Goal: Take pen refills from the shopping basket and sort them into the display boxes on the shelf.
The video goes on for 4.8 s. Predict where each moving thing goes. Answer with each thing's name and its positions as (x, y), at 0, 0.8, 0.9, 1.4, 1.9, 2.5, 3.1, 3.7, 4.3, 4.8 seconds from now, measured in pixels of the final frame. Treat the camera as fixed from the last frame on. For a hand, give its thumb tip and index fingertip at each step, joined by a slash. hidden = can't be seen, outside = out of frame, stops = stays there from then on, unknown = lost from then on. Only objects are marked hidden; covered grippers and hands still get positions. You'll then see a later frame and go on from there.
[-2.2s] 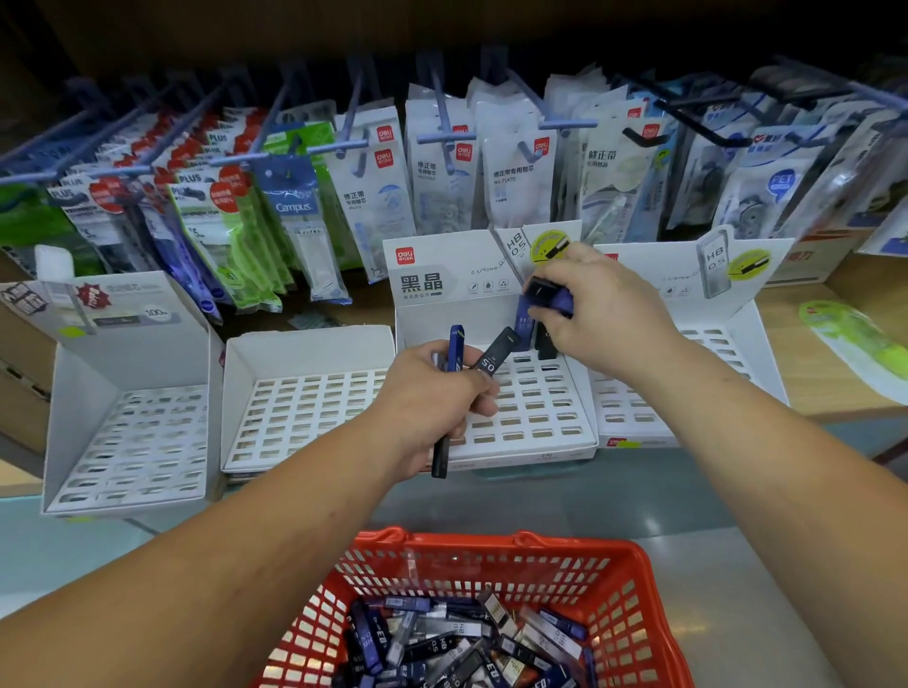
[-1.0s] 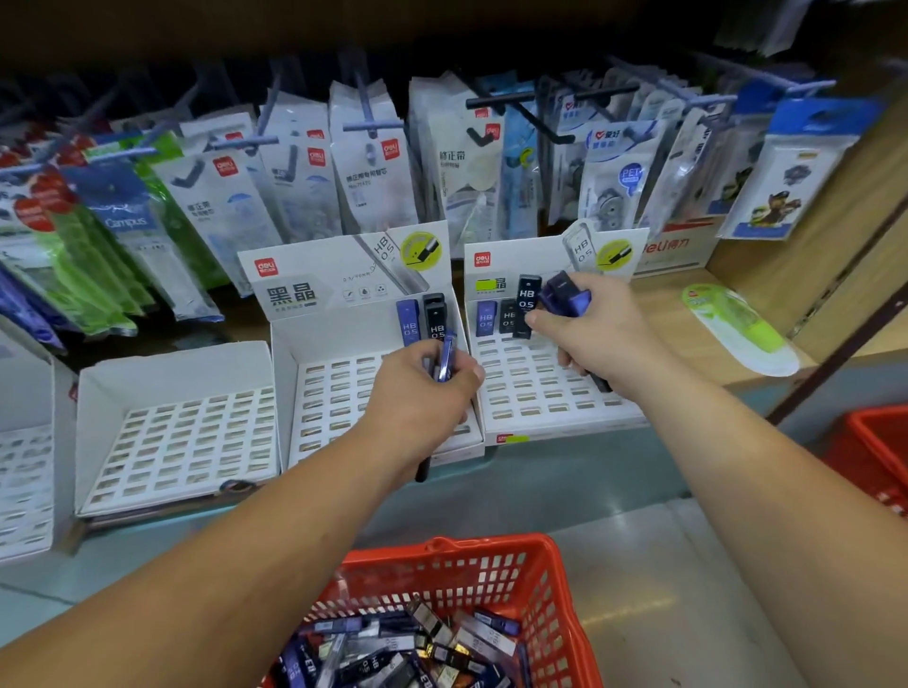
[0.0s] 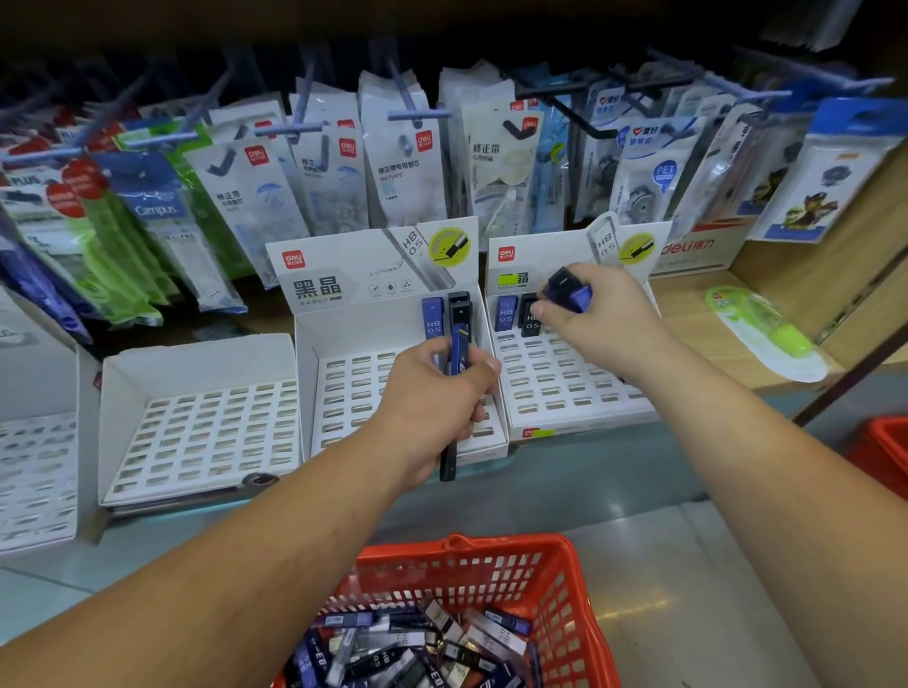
bunch of blue and black refill cases: (567, 291) (588, 284) (583, 287) (596, 285) (578, 295) (581, 319) (580, 346) (585, 313) (600, 314) (572, 346)
short black HB refill case: hidden (515, 334) (514, 340) (546, 323) (536, 327) stops
navy refill case with yellow stripe: (458, 349) (470, 346) (465, 346) (481, 344) (490, 347) (470, 316) (477, 318) (500, 338) (551, 340) hidden
long black HB refill case: (448, 454) (446, 463) (440, 463) (463, 448) (448, 459) (454, 452) (453, 447) (472, 456) (470, 417) (464, 380)
left hand: (489, 363)/(489, 368) (522, 370)/(488, 363) (521, 371)/(486, 365) (504, 385)/(509, 368) (496, 357)/(492, 367) (502, 316)/(496, 337) (512, 322)/(507, 339) (544, 375)/(523, 369) (489, 356)/(495, 340) (456, 305)/(481, 319)
right hand: (536, 299)/(543, 297) (535, 277)/(547, 294) (527, 289)/(533, 297) (562, 299)/(559, 286) (540, 305)/(541, 297) (526, 312)/(531, 332) (532, 312)/(539, 337) (547, 281)/(541, 296) (552, 311)/(565, 317) (518, 333)/(536, 347)

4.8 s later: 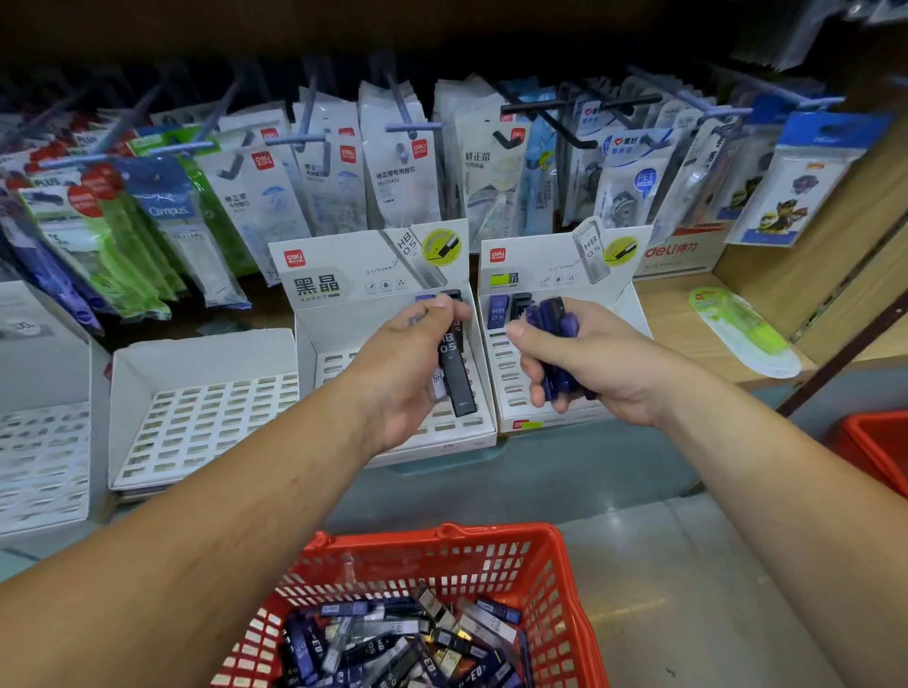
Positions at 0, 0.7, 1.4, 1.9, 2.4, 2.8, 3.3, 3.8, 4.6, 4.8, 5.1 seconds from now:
bunch of blue and black refill cases: (556, 340) (538, 335) (561, 338) (559, 308) (576, 311) (617, 293) (621, 293) (584, 284) (570, 305) (597, 285) (601, 357)
long black HB refill case: (455, 372) (454, 328) stops
translucent white HB refill case: hidden hidden hidden hidden (523, 350) (545, 329) (578, 319) (550, 302) (534, 306) stops
left hand: (449, 302)/(472, 315) (442, 319)/(449, 291) (444, 324)/(446, 310) (443, 298)/(465, 297) (519, 290)/(550, 290) (525, 323)/(523, 327) (513, 375)/(518, 363) (524, 403)/(525, 386) (519, 406)/(524, 385) (518, 406)/(525, 387) (505, 332)/(511, 330)
right hand: (506, 328)/(524, 341) (500, 301)/(496, 304) (524, 302)/(525, 313) (510, 302)/(516, 298) (525, 326)/(524, 318) (569, 307)/(582, 283) (582, 310)/(584, 292) (553, 302)/(553, 283) (547, 322)/(538, 291) (558, 290)/(559, 284) (559, 359)/(539, 366)

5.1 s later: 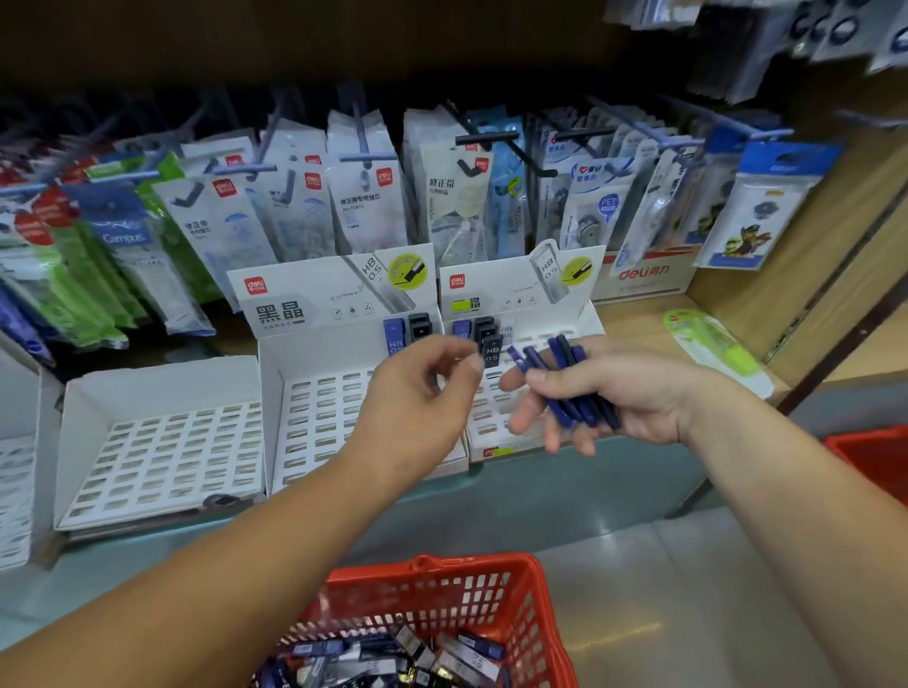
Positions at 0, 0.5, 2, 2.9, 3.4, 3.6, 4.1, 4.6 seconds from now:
bunch of blue and black refill cases: (570, 383) (557, 375) (518, 367) (506, 303) (492, 314) (497, 314) (485, 317) (520, 329)
blue HB refill case: hidden (489, 385) hidden (476, 342) (459, 345) (461, 344) (460, 343) (461, 337)
navy refill case with white lettering: hidden hidden (483, 392) (414, 362) (429, 368) (435, 373) (434, 370) (400, 325)
left hand: (473, 358)/(480, 355) (449, 374)/(455, 373) (448, 391)/(451, 393) (397, 358)/(397, 351) (420, 368)/(422, 362) (425, 375)/(431, 368) (425, 372)/(428, 366) (412, 336)/(417, 337)
right hand: (528, 385)/(510, 391) (502, 366)/(503, 384) (503, 403)/(510, 394) (484, 325)/(484, 310) (469, 340)/(467, 322) (474, 339)/(475, 325) (465, 337)/(461, 317) (486, 349)/(479, 348)

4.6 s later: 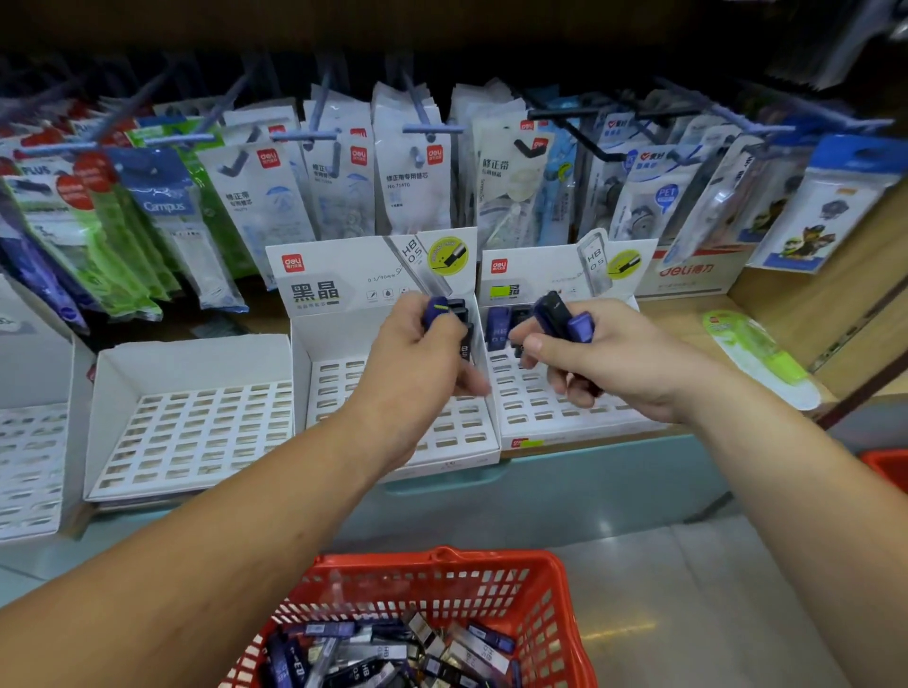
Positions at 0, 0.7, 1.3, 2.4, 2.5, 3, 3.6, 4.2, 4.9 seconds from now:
navy refill case with white lettering: (441, 312) (458, 342) (489, 369) (478, 352) (482, 348) (442, 328) (441, 347) (453, 349) (287, 406)
navy refill case with white lettering: hidden (521, 373) (441, 348) (469, 352) (475, 352) (430, 327) (422, 350) (418, 356) (160, 375)
short black HB refill case: hidden (527, 354) (558, 343) (529, 349) stops
blue HB refill case: hidden (612, 346) (629, 320) (586, 364) (568, 362) (526, 365) (506, 336) (499, 340) hidden
left hand: (452, 324)/(459, 325) (498, 330)/(500, 344) (495, 350)/(484, 355) (492, 351)/(498, 361) (509, 341)/(508, 354) (492, 332)/(474, 325) (451, 362)/(464, 356) (454, 360)/(462, 365) (249, 379)/(258, 401)
right hand: (527, 341)/(519, 341) (549, 364)/(539, 362) (574, 332)/(578, 311) (553, 329)/(567, 351) (543, 346)/(541, 354) (524, 357)/(510, 330) (521, 321)/(511, 304) (493, 338)/(498, 331) (306, 408)/(320, 407)

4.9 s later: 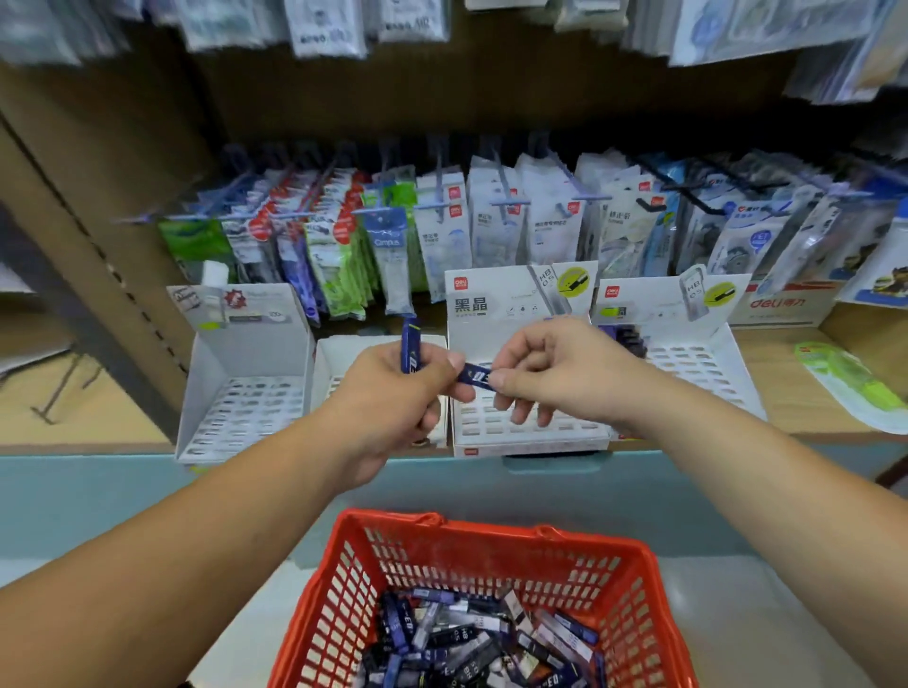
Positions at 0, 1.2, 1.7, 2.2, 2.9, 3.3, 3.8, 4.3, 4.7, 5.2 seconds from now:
navy refill case with white lettering: (478, 376) (417, 351) (423, 354) (428, 359) (421, 351) (421, 351) (421, 351) hidden hidden hidden
navy refill case with white lettering: (410, 348) (379, 376) (393, 369) (425, 359) (436, 363) stops
left hand: (457, 356)/(461, 371) (368, 398)/(372, 393) (373, 394)/(373, 387) (410, 384)/(406, 377) (415, 408)/(399, 378) (416, 407)/(402, 374) (404, 408)/(403, 373) (459, 669)/(447, 637) outside/(428, 627) outside/(444, 620)
right hand: (491, 379)/(498, 379) (424, 341)/(420, 331) (428, 345)/(425, 342) (431, 343)/(434, 344) (432, 350)/(423, 344) (431, 357)/(425, 350) (432, 398)/(433, 360) (507, 673)/(530, 649) outside/(543, 607) (505, 685)/(552, 631)

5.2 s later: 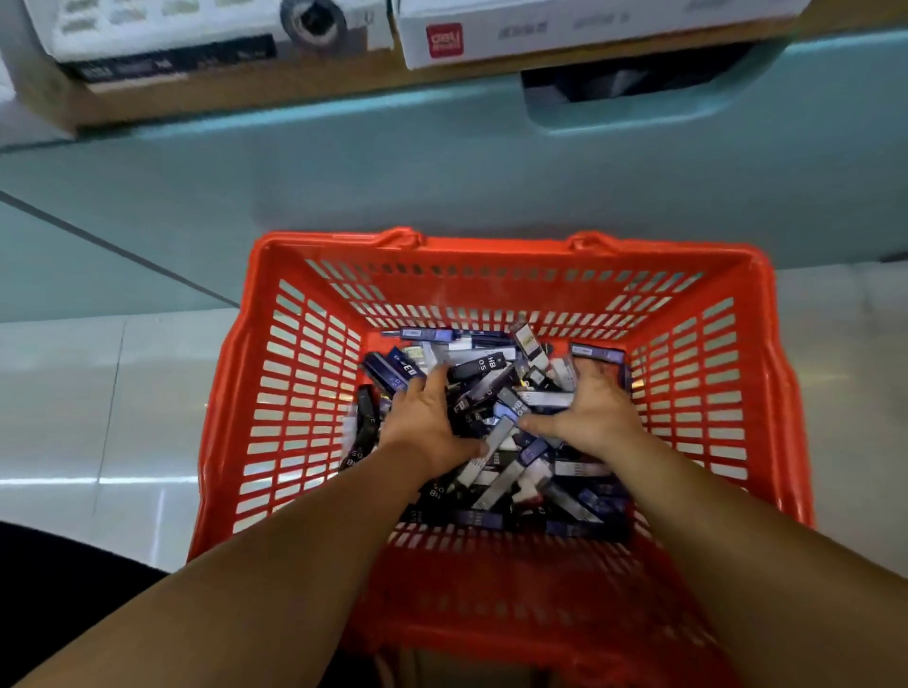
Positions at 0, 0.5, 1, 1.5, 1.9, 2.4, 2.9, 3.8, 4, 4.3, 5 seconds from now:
bunch of navy refill cases: hidden hidden (501, 419) (485, 404) (504, 377) (450, 172) (498, 72) outside hidden hidden outside
bunch of black, blue and white refill cases: hidden hidden (557, 400) (594, 377) (592, 335) hidden hidden hidden hidden hidden hidden
left hand: (491, 449)/(443, 360) (521, 446)/(464, 388) (519, 443)/(478, 416) (489, 425)/(459, 397) (505, 420)/(476, 379) (490, 369)/(475, 328) (610, 240)/(524, 251) unknown
right hand: (516, 418)/(574, 362) (532, 418)/(571, 392) (539, 422)/(562, 384) (552, 391)/(572, 398) (512, 321)/(528, 329) outside unknown

